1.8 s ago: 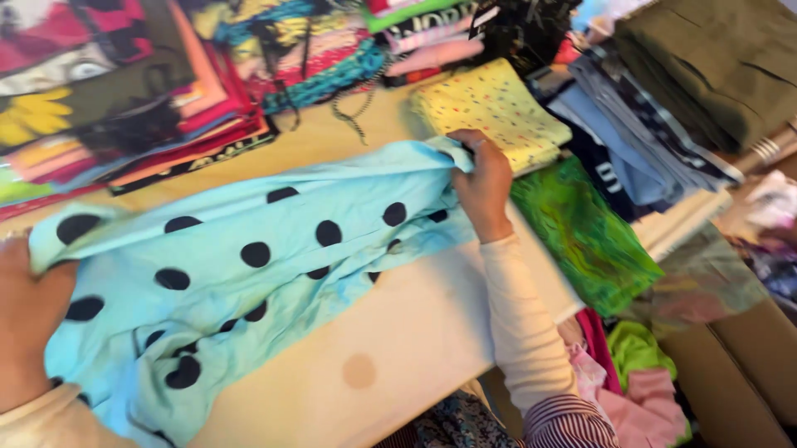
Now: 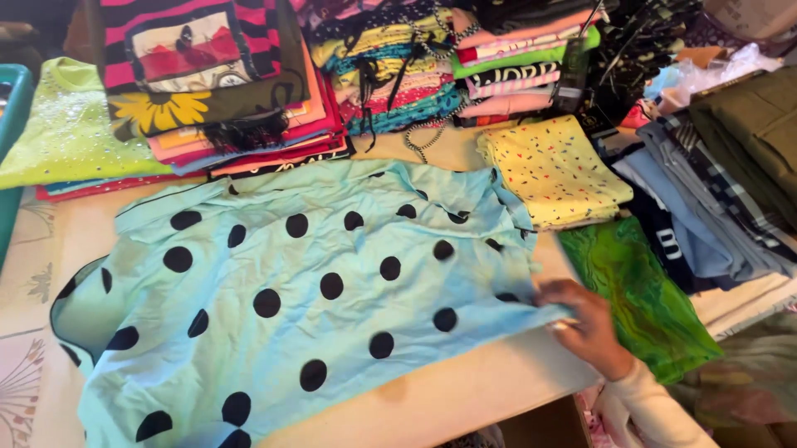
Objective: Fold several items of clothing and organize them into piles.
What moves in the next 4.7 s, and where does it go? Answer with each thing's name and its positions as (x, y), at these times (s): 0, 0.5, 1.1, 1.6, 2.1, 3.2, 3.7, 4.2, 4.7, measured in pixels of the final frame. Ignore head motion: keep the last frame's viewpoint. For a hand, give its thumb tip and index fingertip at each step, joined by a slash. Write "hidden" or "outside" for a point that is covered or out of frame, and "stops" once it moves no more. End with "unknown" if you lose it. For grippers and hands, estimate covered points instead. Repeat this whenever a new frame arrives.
light blue polka-dot shirt: (305, 292) (334, 315) (333, 299) (326, 285) (318, 301) (351, 291) (323, 312) (320, 316) (347, 323)
right hand: (543, 318)/(542, 301) (588, 381)/(572, 363) (562, 246)/(551, 248) (576, 282)/(569, 259) (569, 289)/(585, 257) (521, 153)/(509, 144) (550, 186)/(542, 177) (523, 250)/(515, 231) (512, 247)/(512, 232)

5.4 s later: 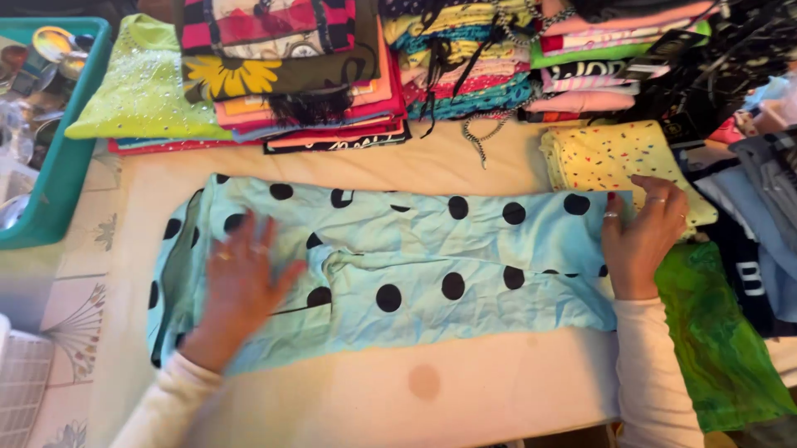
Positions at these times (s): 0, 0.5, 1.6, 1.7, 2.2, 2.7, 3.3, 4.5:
light blue polka-dot shirt: (386, 268) (393, 255) (369, 270) (363, 266) (353, 258) (360, 257) (317, 267) (332, 256)
left hand: (299, 264)/(266, 220) (188, 257)/(195, 250) (211, 280)/(189, 259) (253, 280)/(232, 243) (522, 248)/(537, 218) (575, 217)/(596, 197) (414, 194)/(428, 182) (484, 312)/(496, 261)
right hand: (610, 201)/(631, 187) (481, 263)/(480, 228) (424, 352)/(413, 292) (487, 329)/(493, 283) (591, 306)/(637, 305) (591, 310)/(612, 310) (458, 351)/(467, 327) (488, 238)/(500, 240)

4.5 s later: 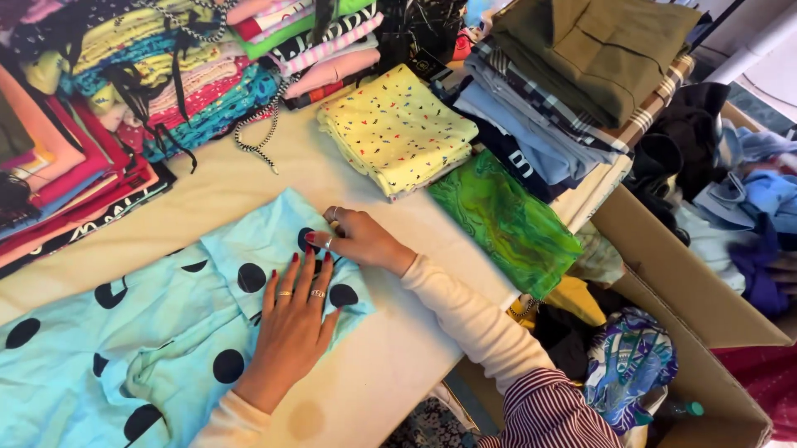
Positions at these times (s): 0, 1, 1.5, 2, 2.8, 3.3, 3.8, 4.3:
light blue polka-dot shirt: (174, 342) (230, 328) (230, 320) (189, 364) (180, 357) (178, 366) (183, 338) (279, 318)
left hand: (341, 311)/(326, 260) (270, 271)/(294, 254) (53, 342)/(127, 307) outside/(86, 326) (30, 345)/outside (62, 361)/(46, 339) outside (104, 297)/(137, 288)
right hand: (312, 241)/(329, 235) (367, 207)/(370, 196) (357, 224)/(346, 187) (127, 431)/(97, 367) outside outside (298, 293)/(286, 279) (319, 226)/(306, 206)

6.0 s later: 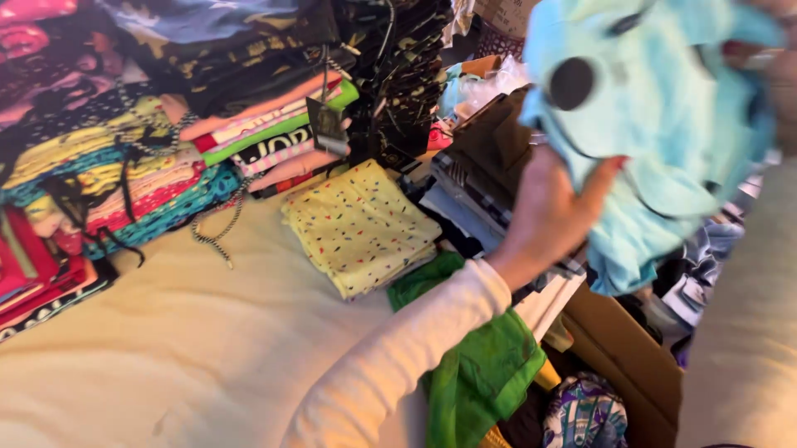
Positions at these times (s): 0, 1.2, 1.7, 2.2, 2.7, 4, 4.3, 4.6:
light blue polka-dot shirt: (648, 124) (569, 172) (399, 322) stops
purple and teal patterned garment: (585, 413) (585, 413) (585, 413) (585, 413) (599, 408) outside outside outside
left hand: (611, 166)/(600, 144) (370, 330)/(362, 302) (234, 388)/(225, 351) (238, 387)/(229, 352) (231, 392)/(223, 355) outside outside outside
right hand: (688, 73)/(694, 25) (601, 134)/(614, 114) (621, 257)/(658, 242) (519, 401)/(511, 368) (585, 401)/(589, 398) outside (226, 325)/(201, 311) (262, 264)/(250, 263)

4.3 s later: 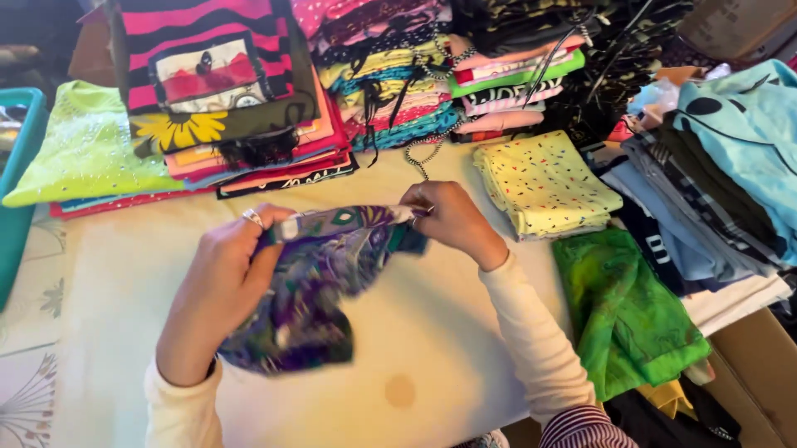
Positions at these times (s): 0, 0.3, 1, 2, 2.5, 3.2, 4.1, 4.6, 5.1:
purple and teal patterned garment: (318, 280) (276, 252) (331, 331) (337, 265) (346, 270) (302, 294) (318, 333) (332, 327) (344, 295)
left hand: (272, 243)/(287, 216) (197, 221)/(192, 204) (363, 268)/(369, 254) (191, 210)/(186, 204) (108, 271)/(106, 269) (279, 221)/(280, 219) (314, 222)/(309, 197) (336, 271)/(316, 274) (202, 251)/(198, 251)
right hand: (421, 219)/(407, 203) (463, 181)/(456, 177) (422, 291)/(406, 256) (541, 146)/(536, 138) (618, 142)/(610, 139) (444, 177)/(444, 171) (423, 195)/(418, 189) (449, 181)/(448, 175) (525, 141)/(520, 135)

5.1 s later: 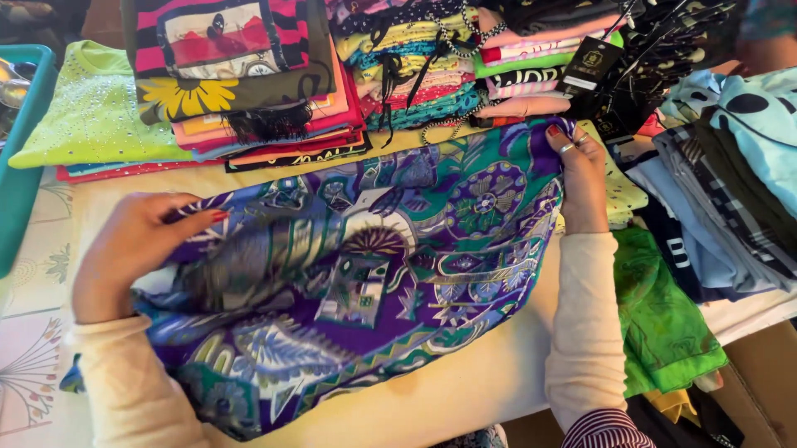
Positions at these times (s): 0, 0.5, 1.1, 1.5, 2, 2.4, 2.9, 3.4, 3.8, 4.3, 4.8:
purple and teal patterned garment: (355, 280) (324, 287) (326, 338) (322, 340) (322, 347) (325, 333) (325, 337) (321, 337) (322, 341) (321, 342) (334, 328)
left hand: (216, 226)/(212, 225) (173, 199)/(162, 197) (368, 230)/(371, 225) (360, 227)/(352, 213) (351, 225)/(359, 210) (346, 240)/(363, 229) (385, 239)/(374, 209) (388, 233)/(378, 223) (381, 233)/(361, 228) (379, 233)/(361, 230) (330, 257)/(320, 245)
right hand: (553, 132)/(548, 126) (500, 159)/(497, 157) (395, 225)/(393, 214) (388, 234)/(384, 225) (379, 245)/(368, 232) (402, 220)/(390, 215) (406, 216)/(394, 212) (410, 213)/(390, 211) (389, 245)/(376, 224) (390, 245)/(374, 227) (442, 194)/(424, 186)

